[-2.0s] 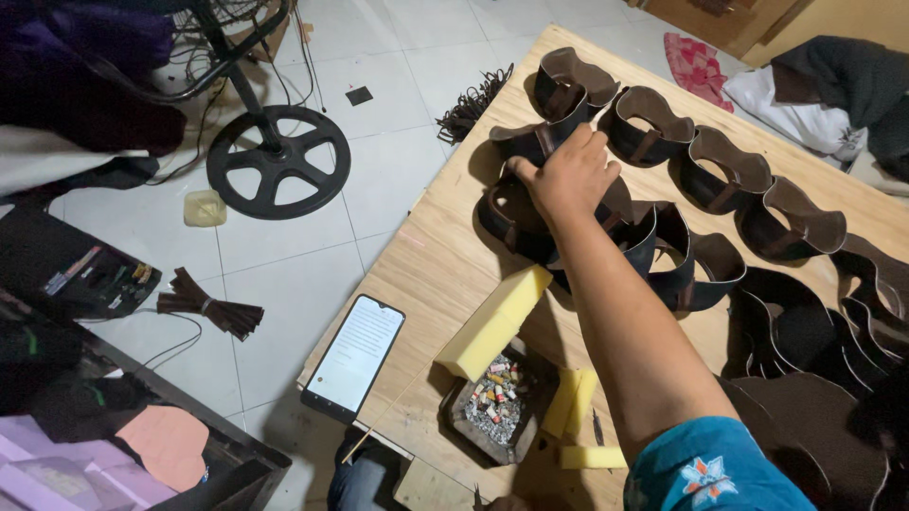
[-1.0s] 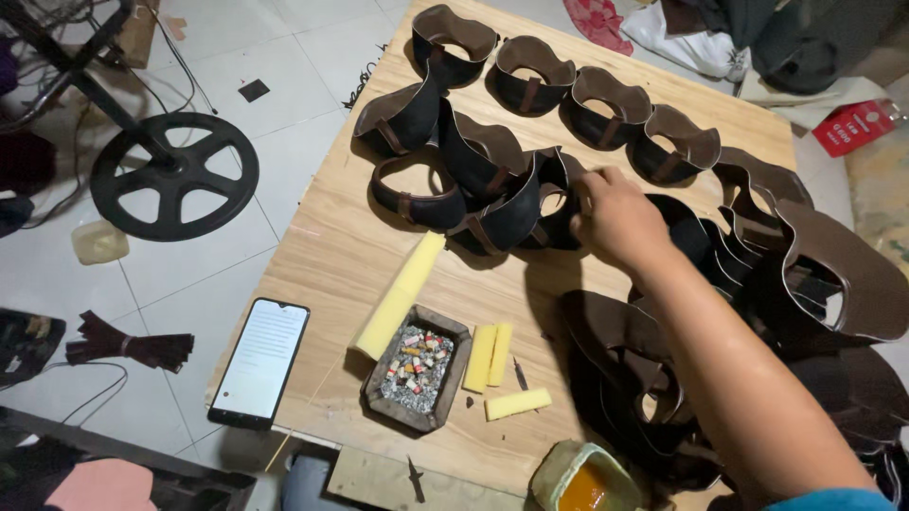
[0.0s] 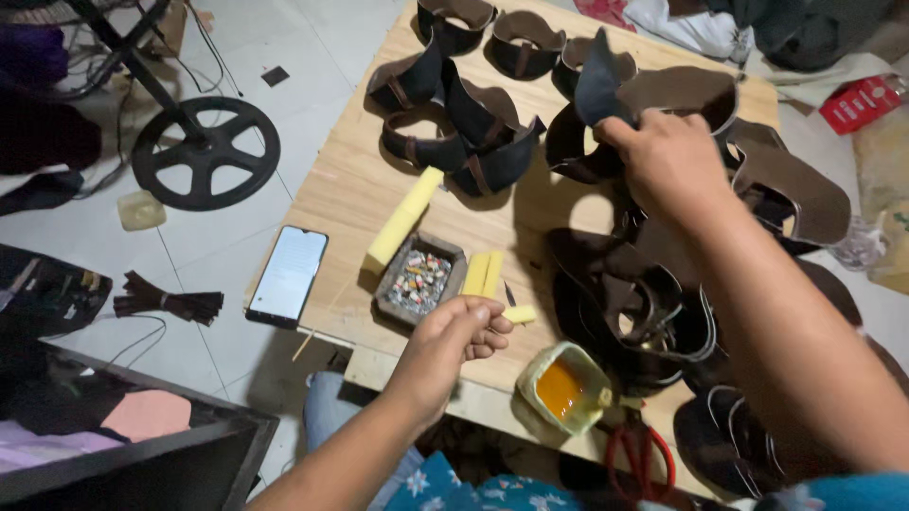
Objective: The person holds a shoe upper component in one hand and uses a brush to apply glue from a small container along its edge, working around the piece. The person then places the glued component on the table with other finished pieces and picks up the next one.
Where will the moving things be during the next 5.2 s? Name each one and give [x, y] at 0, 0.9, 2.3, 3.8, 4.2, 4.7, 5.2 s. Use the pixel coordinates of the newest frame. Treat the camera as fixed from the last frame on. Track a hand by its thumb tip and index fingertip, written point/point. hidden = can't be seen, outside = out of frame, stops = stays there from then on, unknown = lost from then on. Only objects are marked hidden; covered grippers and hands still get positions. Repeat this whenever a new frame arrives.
stack of black and brown shoe uppers: [653, 102] [491, 369] [421, 348] [398, 358] [440, 388] [380, 350] [415, 333]
black and brown shoe upper: [497, 160] [497, 160] [464, 293] hidden hidden hidden hidden
black and brown shoe upper: [422, 138] [422, 138] [422, 138] [525, 257] [515, 334] [455, 310] [467, 286]
left hand: [484, 308]/[505, 310] [409, 418]/[422, 348] [366, 402]/[406, 322] [336, 414]/[398, 337] [393, 454]/[443, 374] [384, 432]/[385, 332] [391, 442]/[412, 340]
right hand: [628, 156]/[599, 137] [491, 415]/[485, 403] [493, 380]/[483, 372] [543, 305]/[513, 252] [508, 409]/[489, 395] [569, 380]/[599, 294] [491, 384]/[468, 365]

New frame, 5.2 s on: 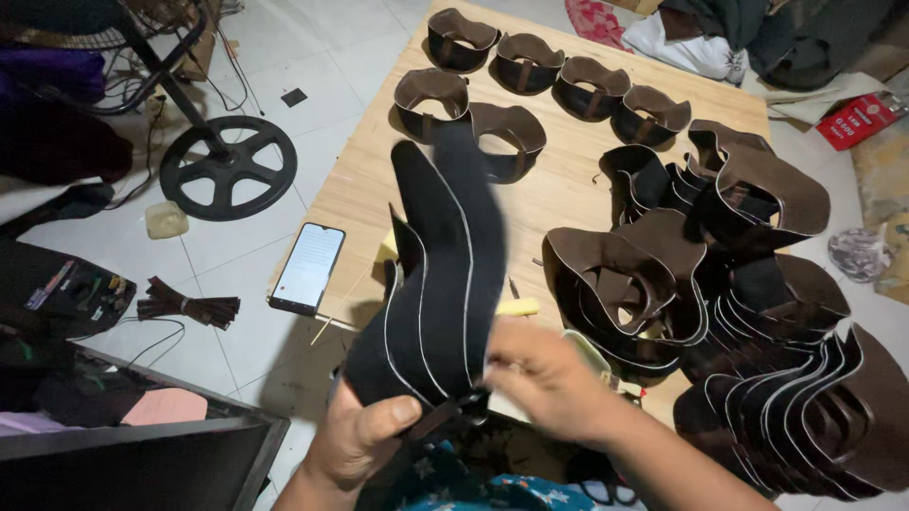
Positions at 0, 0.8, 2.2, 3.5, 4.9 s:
stack of black and brown shoe uppers: [426, 298] [355, 318] [716, 505] [649, 466] [302, 235]
black and brown shoe upper: [511, 138] [490, 134] hidden hidden hidden
left hand: [403, 402]/[422, 319] [311, 399]/[339, 356] outside/[514, 439] outside/[541, 467] [289, 236]/[235, 233]
right hand: [496, 361]/[474, 344] [499, 168]/[503, 161] outside outside outside/[536, 487]

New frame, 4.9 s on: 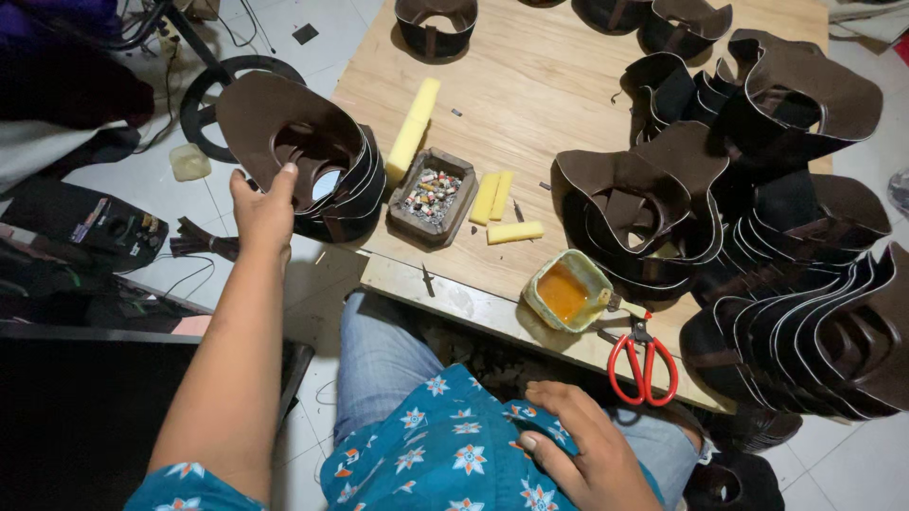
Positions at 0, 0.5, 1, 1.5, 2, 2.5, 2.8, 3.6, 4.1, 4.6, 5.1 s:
black and brown shoe upper: [621, 203] [621, 203] [653, 179] [461, 319] [505, 336] [490, 345] [496, 324] [415, 320] [412, 261] [446, 276] [439, 276]
glue brush with red tip: [622, 305] [622, 305] [622, 305] [622, 305] [622, 305] [613, 298] [626, 301] [597, 295] [612, 321] [583, 314] [591, 318]
left hand: [292, 160]/[243, 160] [400, 294]/[398, 277] [460, 324]/[465, 310] [496, 334]/[497, 322] [492, 364]/[504, 357] [436, 298]/[452, 260] [428, 294]/[438, 253] [437, 287]/[450, 264] [449, 287]/[450, 286] [476, 298]/[484, 300] [472, 289]/[495, 289]
right hand: [525, 442]/[531, 400] [622, 315]/[635, 294] [621, 236]/[628, 229] [557, 383]/[558, 344] [569, 333]/[578, 305] [627, 289]/[609, 301] [636, 290]/[620, 294] [577, 299]/[588, 289] [586, 326]/[589, 306] [554, 318]/[562, 298] [557, 315]/[563, 304]

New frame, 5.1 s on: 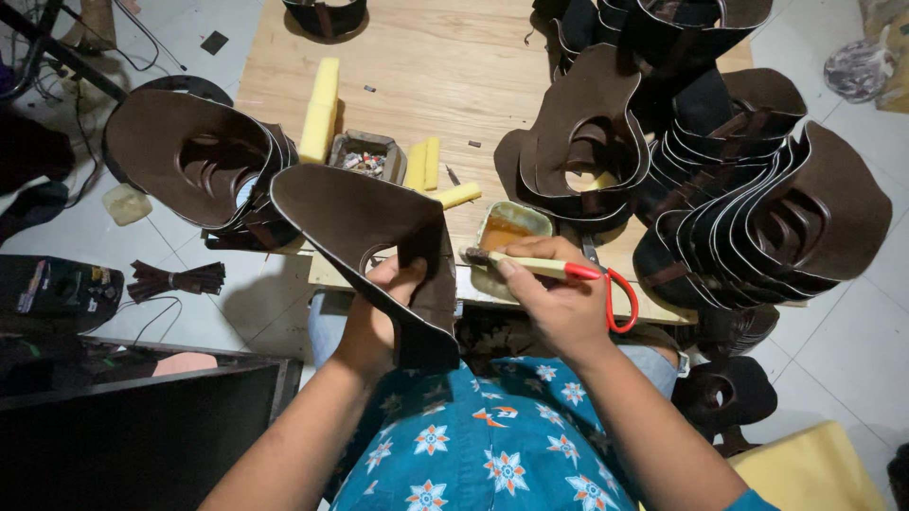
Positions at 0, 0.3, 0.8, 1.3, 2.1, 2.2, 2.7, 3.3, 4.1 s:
black and brown shoe upper: [376, 258] [371, 260] [443, 315] [532, 273] [422, 280] [390, 283] [354, 292] [393, 324] [387, 324]
glue brush with red tip: [533, 264] [519, 286] [504, 298] [485, 289] [528, 273] [534, 240] [548, 245] [534, 272] [513, 292]
left hand: [420, 263]/[444, 258] [421, 261]/[445, 255] [423, 276]/[430, 265] [427, 245]/[435, 230] [401, 256]/[413, 231] [398, 262]/[402, 239] [426, 281]/[430, 262] [434, 286]/[440, 249] [438, 275]/[441, 238]
right hand: [503, 270]/[507, 258] [491, 291]/[494, 282] [487, 306]/[489, 292] [486, 291]/[489, 266] [507, 283]/[507, 265] [518, 252]/[524, 237] [533, 248]/[544, 237] [512, 286]/[510, 273] [494, 303]/[499, 287]

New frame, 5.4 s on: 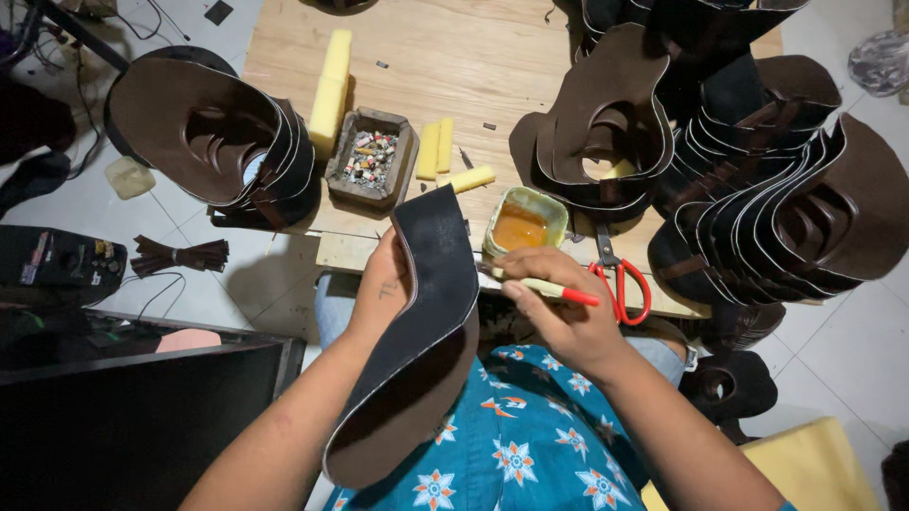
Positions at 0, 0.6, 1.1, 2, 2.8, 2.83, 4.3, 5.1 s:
black and brown shoe upper: [415, 334] [455, 322] [452, 342] [450, 334] [448, 321] [441, 322] [411, 289] [430, 279]
glue brush with red tip: [540, 285] [556, 243] [558, 229] [573, 260] [563, 285] [564, 281] [560, 236] [578, 266]
left hand: [422, 239]/[430, 218] [431, 256]/[420, 208] [435, 298]/[424, 229] [457, 283]/[455, 236] [452, 297]/[453, 268] [451, 297]/[450, 267] [447, 290]/[459, 277] [461, 277]/[474, 268]
right hand: [510, 292]/[510, 275] [527, 249]/[533, 231] [538, 238]/[547, 226] [538, 264]/[538, 247] [524, 293]/[526, 281] [527, 288]/[529, 275] [544, 246]/[544, 236] [557, 273]/[555, 260]

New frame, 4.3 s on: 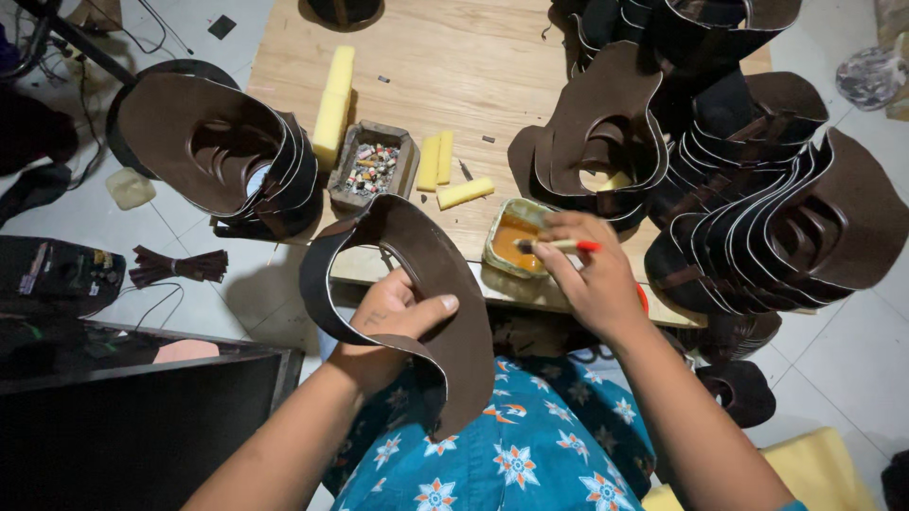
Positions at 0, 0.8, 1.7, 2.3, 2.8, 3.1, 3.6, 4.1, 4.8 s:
black and brown shoe upper: [412, 298] [431, 288] [398, 287] [409, 312] [400, 387] [385, 379] [376, 369] [411, 361] [393, 248]
glue brush with red tip: [558, 246] [576, 275] [577, 296] [581, 285] [589, 280] [585, 281] [598, 291] [563, 291] [563, 233]
left hand: [448, 299]/[459, 286] [461, 286]/[473, 277] [464, 292]/[477, 288] [463, 311]/[485, 312] [462, 319]/[473, 305] [452, 313]/[468, 349] [451, 313]/[458, 345] [480, 345]/[490, 367] [354, 232]/[357, 162]
right hand: [543, 256]/[542, 245] [556, 282]/[553, 269] [549, 302]/[547, 289] [555, 289]/[554, 275] [567, 282]/[565, 271] [564, 282]/[563, 269] [570, 293]/[570, 282] [534, 298]/[532, 287] [541, 240]/[549, 230]

